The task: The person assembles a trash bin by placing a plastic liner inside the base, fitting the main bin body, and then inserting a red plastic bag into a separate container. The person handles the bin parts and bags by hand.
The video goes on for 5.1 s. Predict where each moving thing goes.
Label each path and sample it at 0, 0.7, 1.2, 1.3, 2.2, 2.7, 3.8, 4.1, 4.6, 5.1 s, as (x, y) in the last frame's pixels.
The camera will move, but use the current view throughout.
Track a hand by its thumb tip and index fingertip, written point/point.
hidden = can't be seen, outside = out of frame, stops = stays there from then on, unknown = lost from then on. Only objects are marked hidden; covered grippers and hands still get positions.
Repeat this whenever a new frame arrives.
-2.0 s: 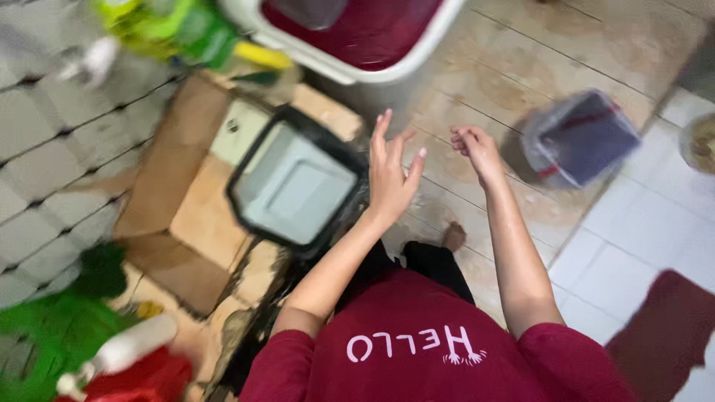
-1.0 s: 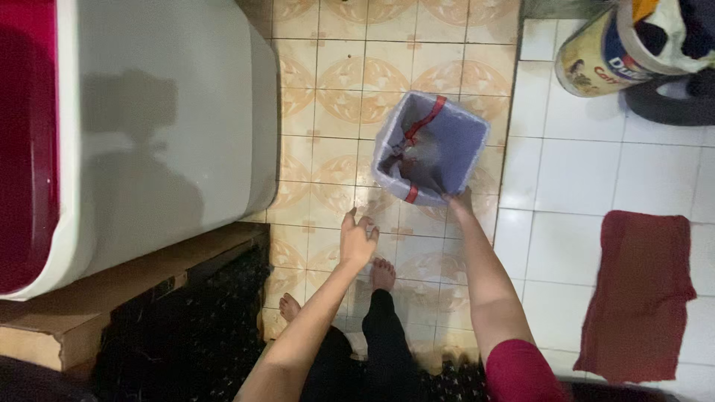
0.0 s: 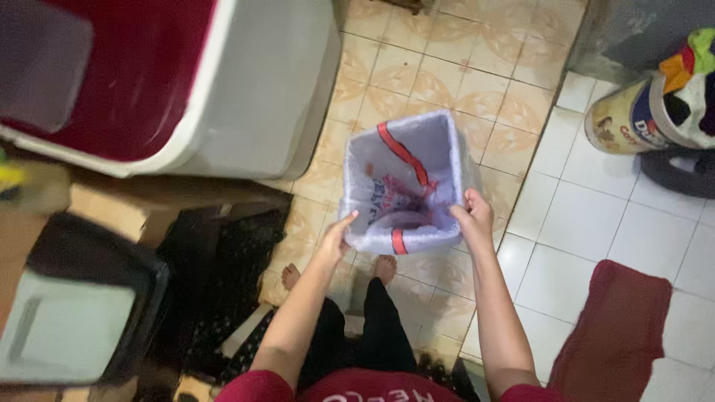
grey trash bin with red-striped plastic liner: (407, 183) (189, 265) outside outside outside outside outside outside outside outside
left hand: (356, 213)/(361, 215) (219, 288)/(175, 265) outside outside (32, 391)/(40, 369) (31, 389)/(41, 364) (25, 389)/(43, 356) (24, 389)/(43, 354) outside/(17, 357) outside
right hand: (454, 208)/(460, 207) (275, 357)/(291, 351) outside outside outside outside outside outside outside outside

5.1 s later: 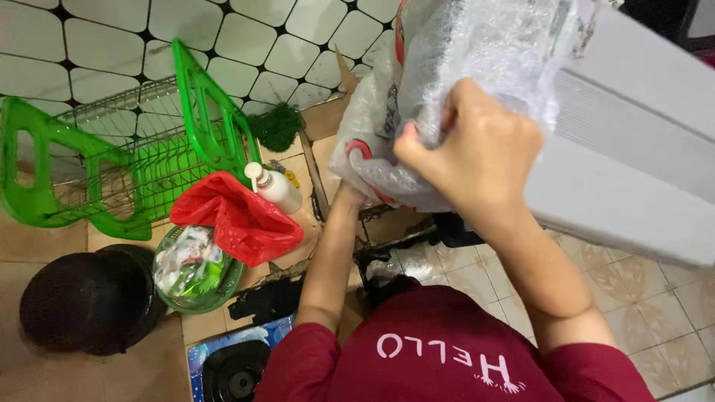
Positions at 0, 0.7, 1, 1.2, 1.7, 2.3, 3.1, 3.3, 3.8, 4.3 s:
grey trash bin with red-striped plastic liner: (547, 123) (592, 158) outside outside outside (641, 320) (591, 299) (583, 300) (591, 312) (585, 317)
left hand: (363, 140)/(385, 129) (388, 154)/(426, 143) (541, 218)/(551, 203) (632, 310)/(632, 281) (656, 364)/(652, 325) (585, 291)/(595, 293) (543, 282)/(542, 282) (529, 282)/(523, 277) (583, 292)/(604, 274) (589, 289)/(604, 283)
right hand: (410, 127)/(450, 129) (648, 216)/(685, 218) outside outside outside (671, 383)/(675, 368) (605, 342)/(613, 334) (610, 342)/(626, 336) (541, 320)/(536, 304) (528, 297)/(526, 287)

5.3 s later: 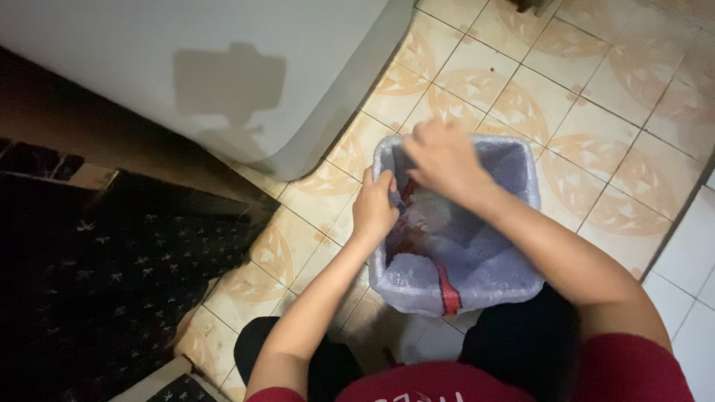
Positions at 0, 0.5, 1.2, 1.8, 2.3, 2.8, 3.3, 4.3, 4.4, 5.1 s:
grey trash bin with red-striped plastic liner: (456, 226) (445, 220) (374, 235) outside stops
black and grey swing lid: outside outside outside outside hidden outside (77, 208) (278, 172) (269, 184) (282, 181)
left hand: (388, 206)/(391, 188) (370, 215)/(369, 198) (327, 264)/(316, 253) outside outside outside outside/(63, 363) (268, 256)/(285, 223) (264, 264)/(273, 235) (288, 266)/(298, 249)
right hand: (420, 174)/(416, 148) (410, 156)/(413, 137) (317, 199)/(307, 186) unknown

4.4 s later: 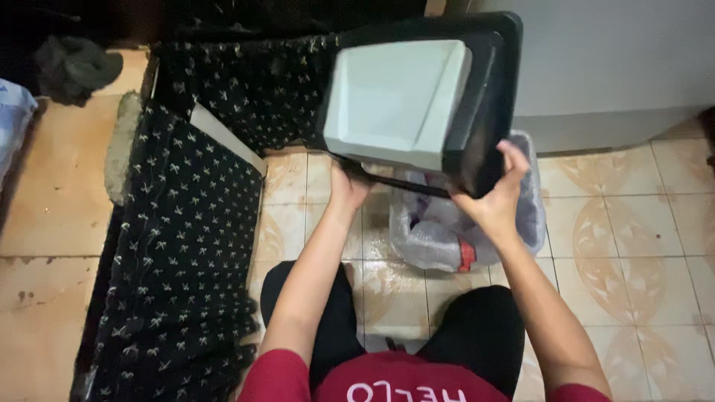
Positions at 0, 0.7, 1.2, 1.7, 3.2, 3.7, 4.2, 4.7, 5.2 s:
black and grey swing lid: (416, 106) (411, 115) (469, 161) (434, 165) (430, 173) (442, 169) (454, 179) (448, 189) (455, 185)
left hand: (337, 146)/(360, 138) (335, 167)/(349, 167) (384, 196)/(388, 194) (358, 195)/(362, 193) (360, 206)/(359, 215) (366, 163)/(363, 164) (381, 132)/(373, 137) (399, 143)/(378, 143) (400, 141)/(381, 139)
right hand: (448, 184)/(509, 140) (448, 193)/(489, 145) (516, 206)/(521, 185) (482, 202)/(489, 183) (476, 226)/(474, 221) (506, 171)/(509, 159) (505, 110)/(503, 114) (474, 131)/(479, 126) (482, 129)/(485, 119)

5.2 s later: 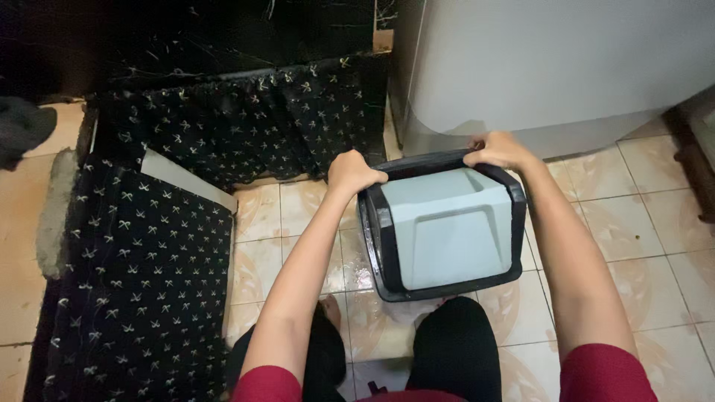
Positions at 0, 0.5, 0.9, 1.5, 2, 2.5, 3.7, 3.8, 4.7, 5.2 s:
grey trash bin with red-striped plastic liner: (413, 309) (413, 309) (413, 309) (413, 309) (400, 344) (417, 272) (396, 250) (392, 252) (420, 264) (429, 266)
black and grey swing lid: (444, 227) (442, 225) (437, 231) (413, 237) (437, 235) (601, 217) (519, 213) (521, 214) (545, 233) (569, 252)
left hand: (382, 180)/(360, 177) (374, 171)/(355, 175) (363, 230)/(351, 226) (342, 266)/(344, 260) (383, 321)/(339, 282) (396, 320)/(396, 306) (437, 317)/(428, 284) (434, 333)/(440, 290) (413, 275)/(393, 268) (408, 275)/(394, 267)
right hand: (469, 163)/(472, 151) (518, 139)/(494, 141) (492, 225)/(524, 204) (395, 310)/(401, 278) (396, 291)/(426, 283) (556, 280)/(584, 285) (446, 266)/(480, 274) (445, 266)/(479, 274) (465, 274)/(498, 288) (483, 278)/(513, 293)

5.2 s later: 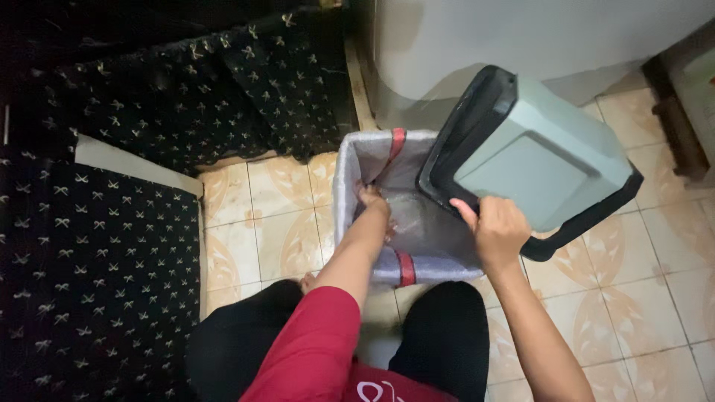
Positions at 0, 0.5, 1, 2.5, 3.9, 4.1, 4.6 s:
grey trash bin with red-striped plastic liner: (408, 207) (403, 201) (398, 191) (396, 196) (403, 200) (407, 203) (391, 204)
black and grey swing lid: (531, 162) (576, 179) (550, 174) (505, 179) (528, 172) (529, 175) (537, 171)
left hand: (391, 222)/(378, 216) (445, 250)/(438, 249) (358, 210)/(356, 185) (342, 183)/(325, 157) (333, 178)/(341, 181) (328, 200)/(324, 196) (354, 271)/(365, 230)
right hand: (454, 203)/(483, 211) (522, 194)/(536, 212) (484, 211)/(511, 223) (448, 212)/(473, 218) (474, 203)/(499, 213) (479, 204)/(502, 213) (485, 202)/(509, 213)

